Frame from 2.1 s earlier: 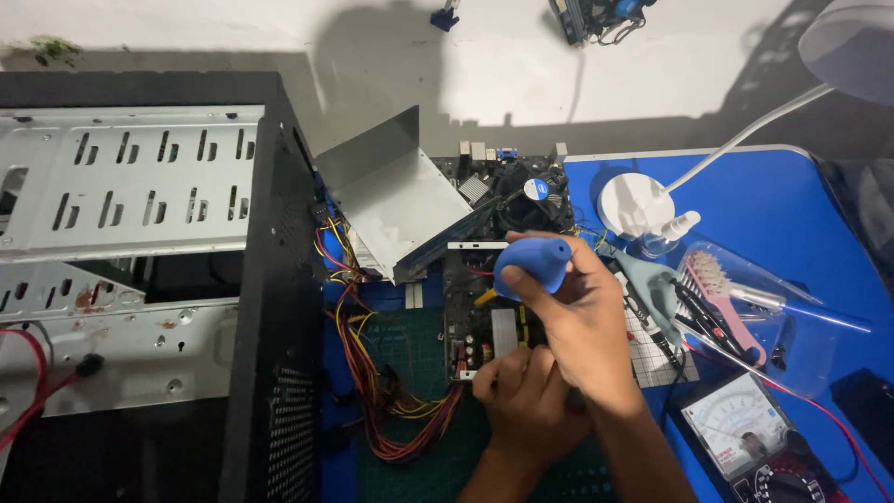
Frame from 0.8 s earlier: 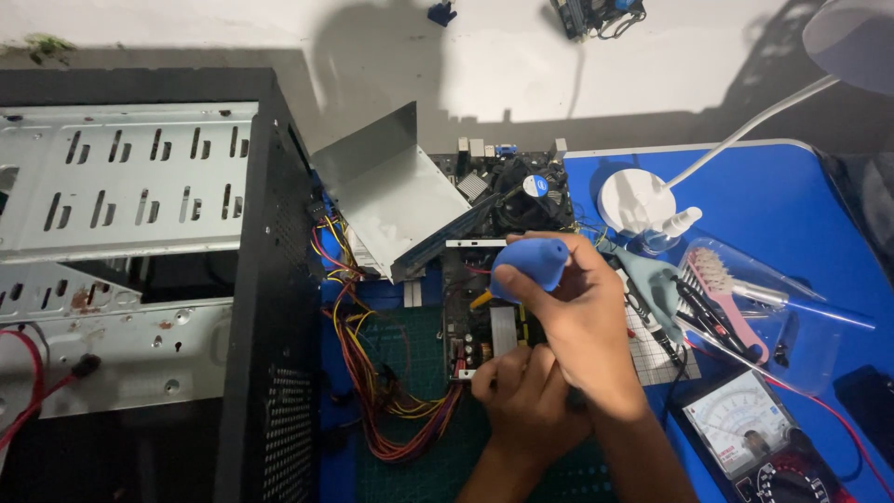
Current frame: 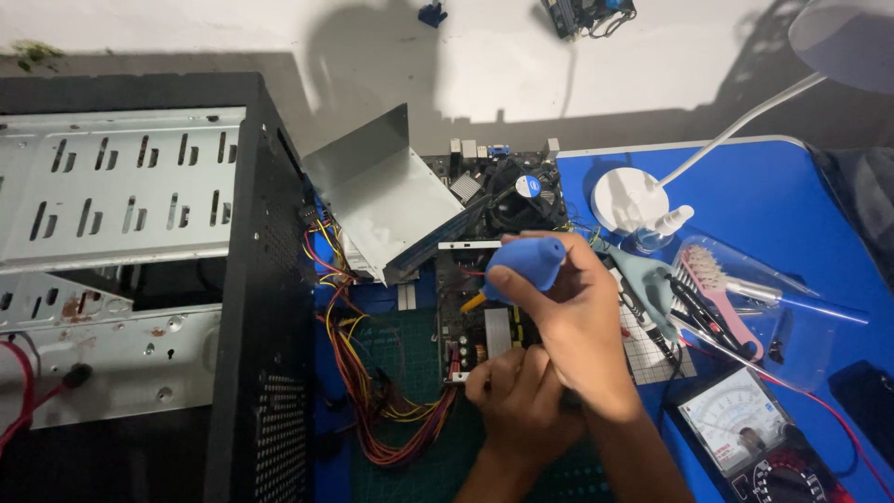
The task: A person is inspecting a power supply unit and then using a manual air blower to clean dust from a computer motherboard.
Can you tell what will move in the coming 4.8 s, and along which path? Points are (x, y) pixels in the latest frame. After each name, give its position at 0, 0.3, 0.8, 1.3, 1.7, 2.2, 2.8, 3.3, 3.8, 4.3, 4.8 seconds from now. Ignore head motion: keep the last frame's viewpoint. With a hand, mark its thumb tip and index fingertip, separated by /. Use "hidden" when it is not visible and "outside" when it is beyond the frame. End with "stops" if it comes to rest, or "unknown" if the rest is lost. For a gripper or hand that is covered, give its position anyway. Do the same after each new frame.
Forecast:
blue rubber air blower with yellow nozzle: (521, 268) (524, 271) (534, 252) (525, 259) (523, 267) (522, 261) (517, 270) (512, 274) (507, 279) (514, 274) (520, 273)
left hand: (564, 375)/(558, 374) (573, 376)/(559, 369) (576, 377)/(560, 369) (578, 374)/(560, 376) (578, 378)/(561, 374) (574, 376)/(560, 372) (575, 375)/(561, 369) (576, 379)/(562, 375) (575, 382)/(563, 374) (575, 375)/(563, 371) (582, 376)/(561, 368)
right hand: (494, 273)/(513, 240) (503, 266)/(518, 263) (528, 251)/(538, 219) (495, 277)/(519, 214) (497, 271)/(502, 258) (488, 275)/(508, 259) (492, 275)/(504, 270) (491, 278)/(497, 271) (485, 285)/(493, 280) (491, 278)/(499, 274) (494, 274)/(507, 273)

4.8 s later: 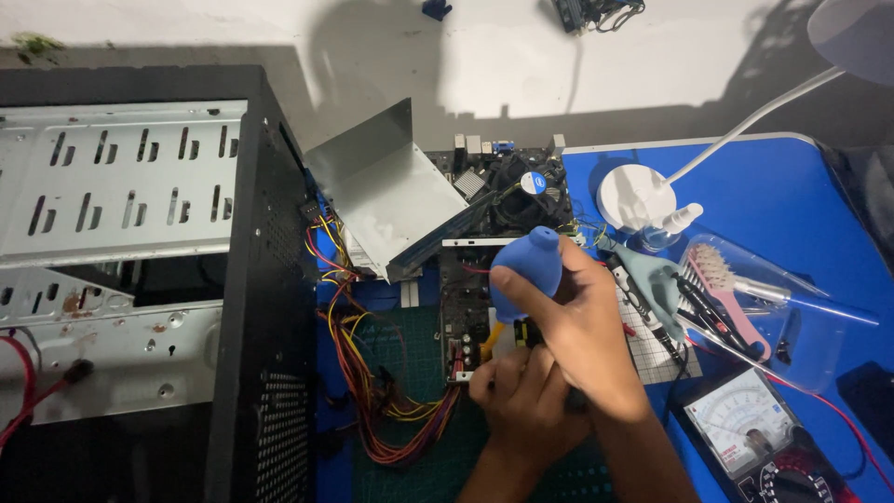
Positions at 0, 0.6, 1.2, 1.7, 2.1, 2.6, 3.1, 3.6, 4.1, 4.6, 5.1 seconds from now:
blue rubber air blower with yellow nozzle: (525, 271) (522, 268) (528, 269) (519, 264) (512, 268) (515, 267) (553, 254) (562, 255) (560, 252) (544, 255) (551, 254)
right hand: (499, 272)/(512, 271) (495, 272)/(515, 268) (503, 265)/(507, 257) (491, 277)/(506, 240) (483, 285)/(498, 243) (484, 286)/(502, 242) (530, 250)/(547, 241) (542, 244)/(556, 259) (539, 253)/(568, 219) (520, 257)/(545, 226) (540, 245)/(547, 242)

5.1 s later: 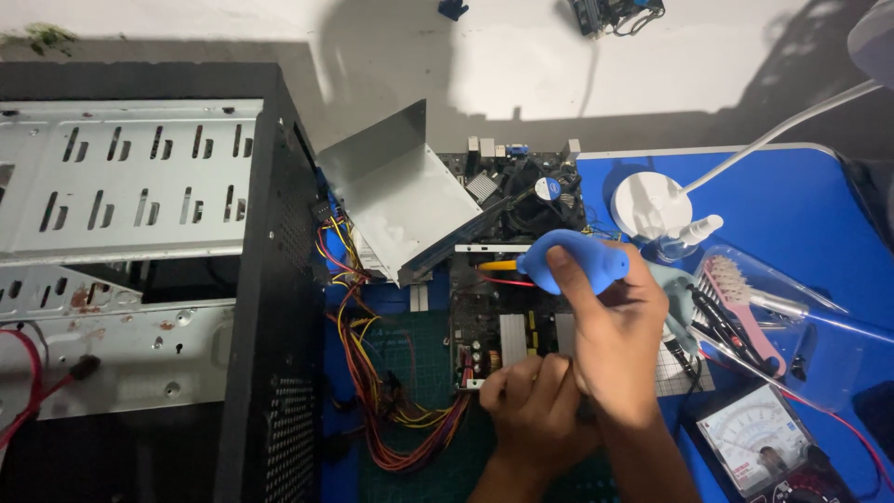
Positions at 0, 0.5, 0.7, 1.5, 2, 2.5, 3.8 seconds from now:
right hand: (557, 253)/(564, 251) (573, 250)/(594, 263) (573, 252)/(592, 271) (554, 258)/(564, 261) (545, 255)/(567, 282) (550, 254)/(573, 282) (518, 280)/(549, 245)

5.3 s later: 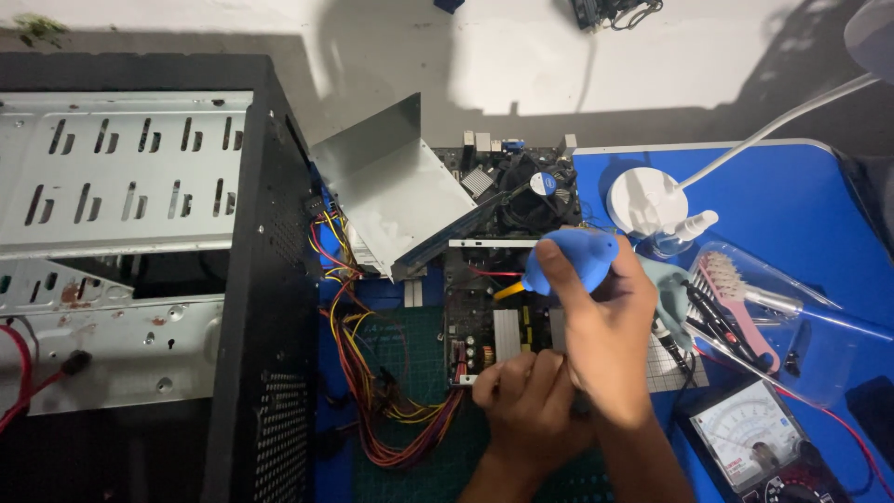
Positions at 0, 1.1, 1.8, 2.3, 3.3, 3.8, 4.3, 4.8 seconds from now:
blue rubber air blower with yellow nozzle: (568, 263) (578, 260) (589, 261) (582, 263) (580, 266) (579, 266) (587, 265) (588, 264)
right hand: (542, 245)/(549, 253) (555, 245)/(569, 238) (563, 244)/(575, 246) (556, 244)/(563, 252) (558, 245)/(561, 253) (555, 248)/(565, 239) (559, 245)/(574, 266) (564, 243)/(580, 271)

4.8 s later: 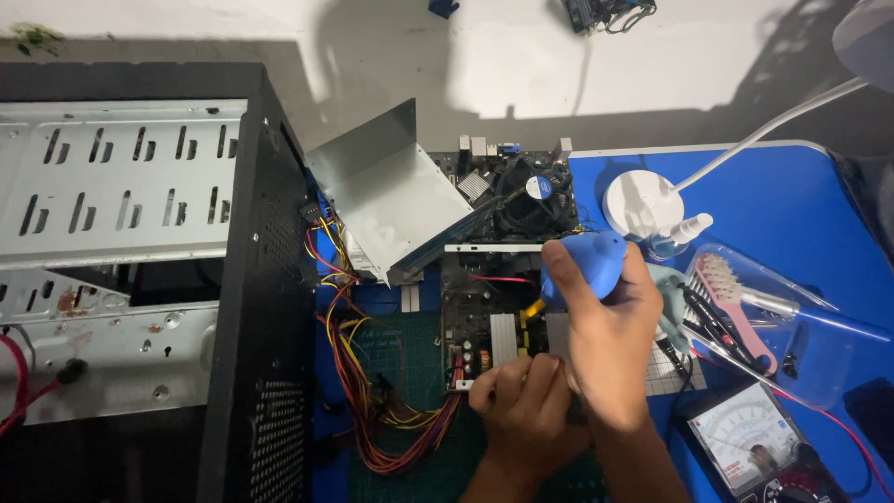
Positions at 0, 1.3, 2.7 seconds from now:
right hand: (557, 247)/(573, 274) (557, 252)/(580, 220) (563, 268)/(565, 254)

